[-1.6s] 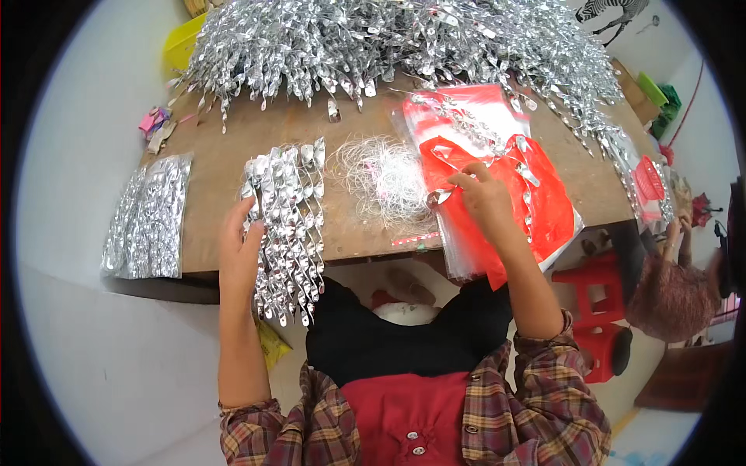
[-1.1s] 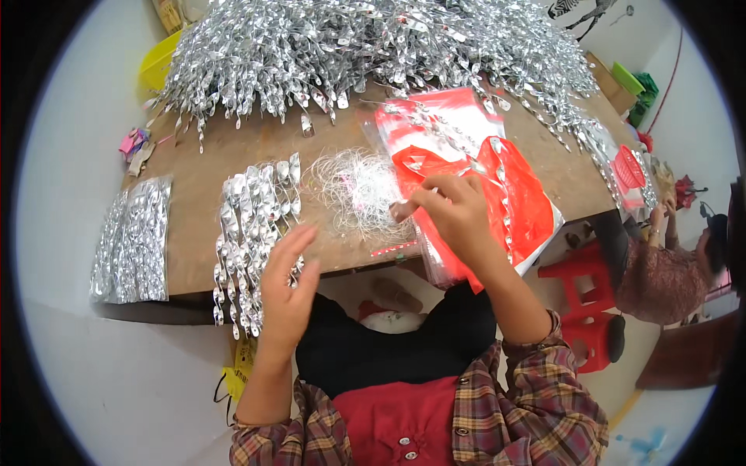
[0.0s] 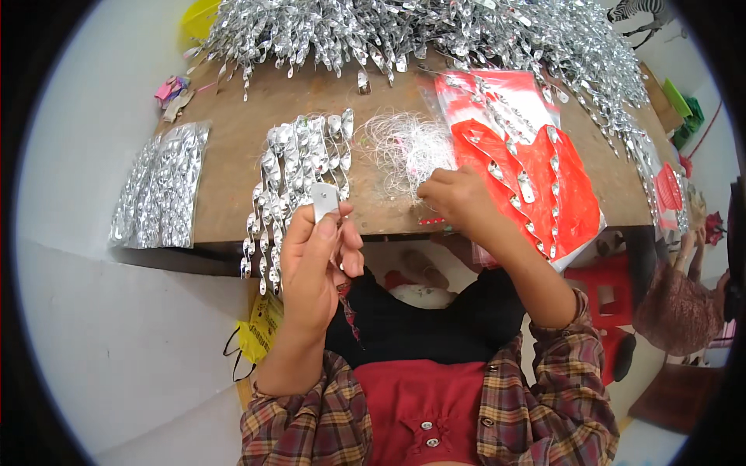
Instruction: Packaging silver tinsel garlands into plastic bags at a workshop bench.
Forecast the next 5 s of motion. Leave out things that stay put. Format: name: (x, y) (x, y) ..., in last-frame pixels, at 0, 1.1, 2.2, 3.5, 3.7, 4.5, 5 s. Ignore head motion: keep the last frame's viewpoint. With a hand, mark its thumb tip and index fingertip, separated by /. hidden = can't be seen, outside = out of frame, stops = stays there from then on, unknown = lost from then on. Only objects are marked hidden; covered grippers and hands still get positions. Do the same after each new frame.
twisted silver strip: (336, 250) (408, 212) (429, 232) (424, 271) (420, 262) (422, 260) (434, 275)
thin white string: (418, 200) (448, 214) (444, 226) (427, 226) (450, 246) (459, 235) (460, 236)
left hand: (323, 219)/(345, 208) (407, 228)/(420, 228) (427, 256)/(429, 216) (424, 237)/(427, 237) (438, 256)/(437, 233) (418, 271)/(425, 250) (448, 249)/(454, 238)
right hand: (432, 196)/(431, 192) (466, 208)/(463, 198) (458, 231)/(456, 200) (433, 257)/(424, 258) (468, 231)/(457, 234) (500, 202)/(489, 204) (479, 220)/(471, 221)

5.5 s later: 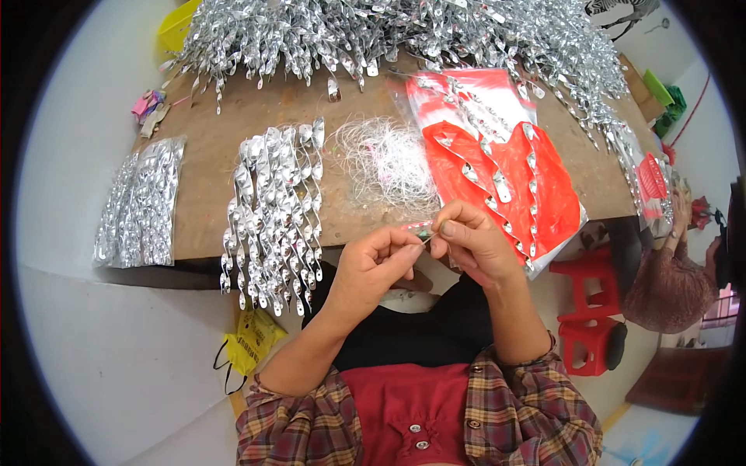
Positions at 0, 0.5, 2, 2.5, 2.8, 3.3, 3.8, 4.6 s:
twisted silver strip: (404, 292) hidden hidden hidden hidden hidden (388, 269) (412, 298)
thin white string: (427, 240) (422, 240) (416, 239) (423, 244) (419, 248) (417, 246) (414, 245) (427, 261)
right hand: (450, 225)/(440, 224) (436, 243)/(431, 231) (446, 234)/(444, 219) (434, 243)/(433, 235) (427, 248)/(425, 239) (427, 254)/(427, 247) (426, 251)/(426, 245) (434, 254)/(432, 244)

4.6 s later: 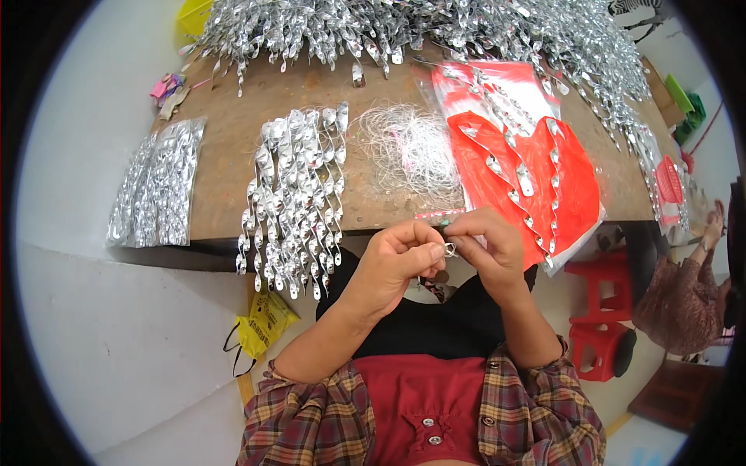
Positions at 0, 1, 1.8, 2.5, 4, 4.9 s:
twisted silver strip: (432, 285) hidden (415, 294) (503, 251) hidden hidden
thin white string: (449, 249) (452, 238) (441, 245) (566, 203) hidden hidden
left hand: (438, 247)/(439, 246) (436, 249)/(439, 244) (433, 246)/(437, 241) (467, 273)/(477, 264) (302, 227)/(298, 196) (289, 233)/(282, 206)
right hand: (456, 242)/(454, 233) (466, 241)/(464, 228) (449, 249)/(444, 231) (601, 172)/(594, 162) (368, 208)/(348, 197) (366, 216)/(347, 216)

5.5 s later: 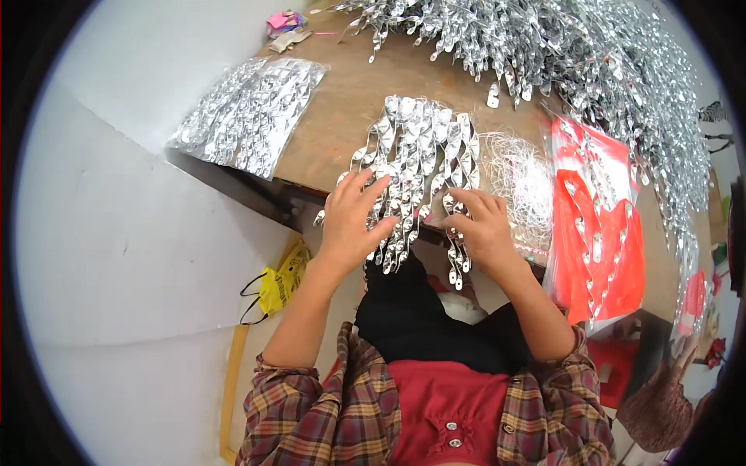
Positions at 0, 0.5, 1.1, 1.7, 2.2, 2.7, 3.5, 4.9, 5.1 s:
left hand: (391, 220)/(385, 180) (383, 216)/(377, 183) (375, 213)/(375, 184) (375, 223)/(371, 207) (408, 233)/(399, 225) (370, 222)/(368, 209) (344, 213)/(344, 198) (344, 216)/(341, 201) (342, 215)/(339, 201)
right hand: (461, 225)/(449, 221) (448, 222)/(431, 216) (424, 219)/(405, 209) (423, 221)/(413, 217) (436, 208)/(419, 196) (411, 171)/(394, 164) (433, 179)/(414, 176) (415, 198)/(401, 196) (411, 199)/(400, 198)

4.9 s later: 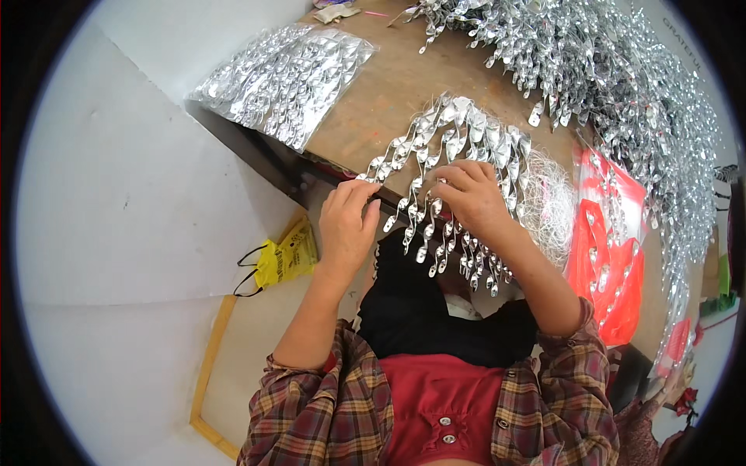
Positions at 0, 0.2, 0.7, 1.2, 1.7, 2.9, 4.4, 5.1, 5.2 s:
bundle of twisted silver strips: (446, 181) (449, 179) (450, 175) (448, 176) (454, 175) (485, 176) (487, 182) stops
pair of twisted silver strips: hidden hidden hidden hidden hidden hidden (603, 86) (594, 254) (558, 297)
left hand: (376, 204)/(376, 188) (374, 202)/(374, 187) (368, 202)/(363, 184) (391, 210)/(388, 200) (382, 169)/(375, 142) (439, 212)/(447, 184) (398, 160)/(398, 154) (404, 148)/(407, 126) (458, 192)/(465, 160)
right hand: (451, 199)/(439, 195) (447, 200)/(437, 196) (437, 196)/(422, 188) (444, 195)/(426, 184) (472, 205)/(459, 181) (464, 208)/(474, 181) (611, 109)/(608, 100) (669, 256)/(666, 241) (638, 283)/(633, 271)

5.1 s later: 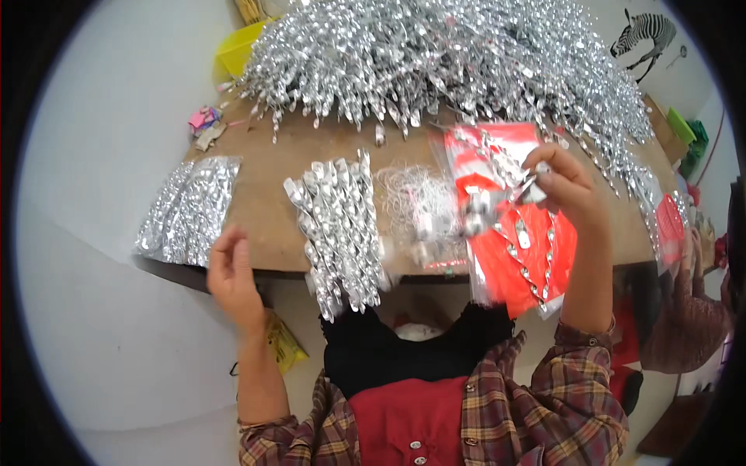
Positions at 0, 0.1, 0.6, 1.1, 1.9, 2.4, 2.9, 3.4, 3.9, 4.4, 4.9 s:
pair of twisted silver strips: (449, 231) (425, 290) (367, 324) (356, 313) (365, 279) (370, 272) (365, 276) (368, 284) (370, 283) (372, 285) (380, 295)
thin white string: hidden hidden hidden hidden (423, 260) (402, 272) (400, 277) (399, 272) (396, 275) (394, 278) (398, 290)
left hand: (241, 246)/(239, 230) (263, 263)/(259, 239) (383, 325)/(384, 310) (369, 306)/(368, 297) (388, 291)/(385, 275) (393, 283)/(388, 269) (388, 290)/(381, 274) (375, 295)/(375, 276) (379, 302)/(376, 279) (380, 304)/(378, 282) (386, 315)/(386, 301)
right hand: (541, 171)/(529, 161) (517, 223)/(503, 217) (398, 303)/(389, 271) (451, 233)/(450, 228) (429, 260)/(428, 264) (412, 275)/(409, 270) (414, 280)/(411, 274) (413, 280)/(415, 279) (410, 284)/(413, 283) (404, 286)/(405, 264) (405, 285)/(404, 276)

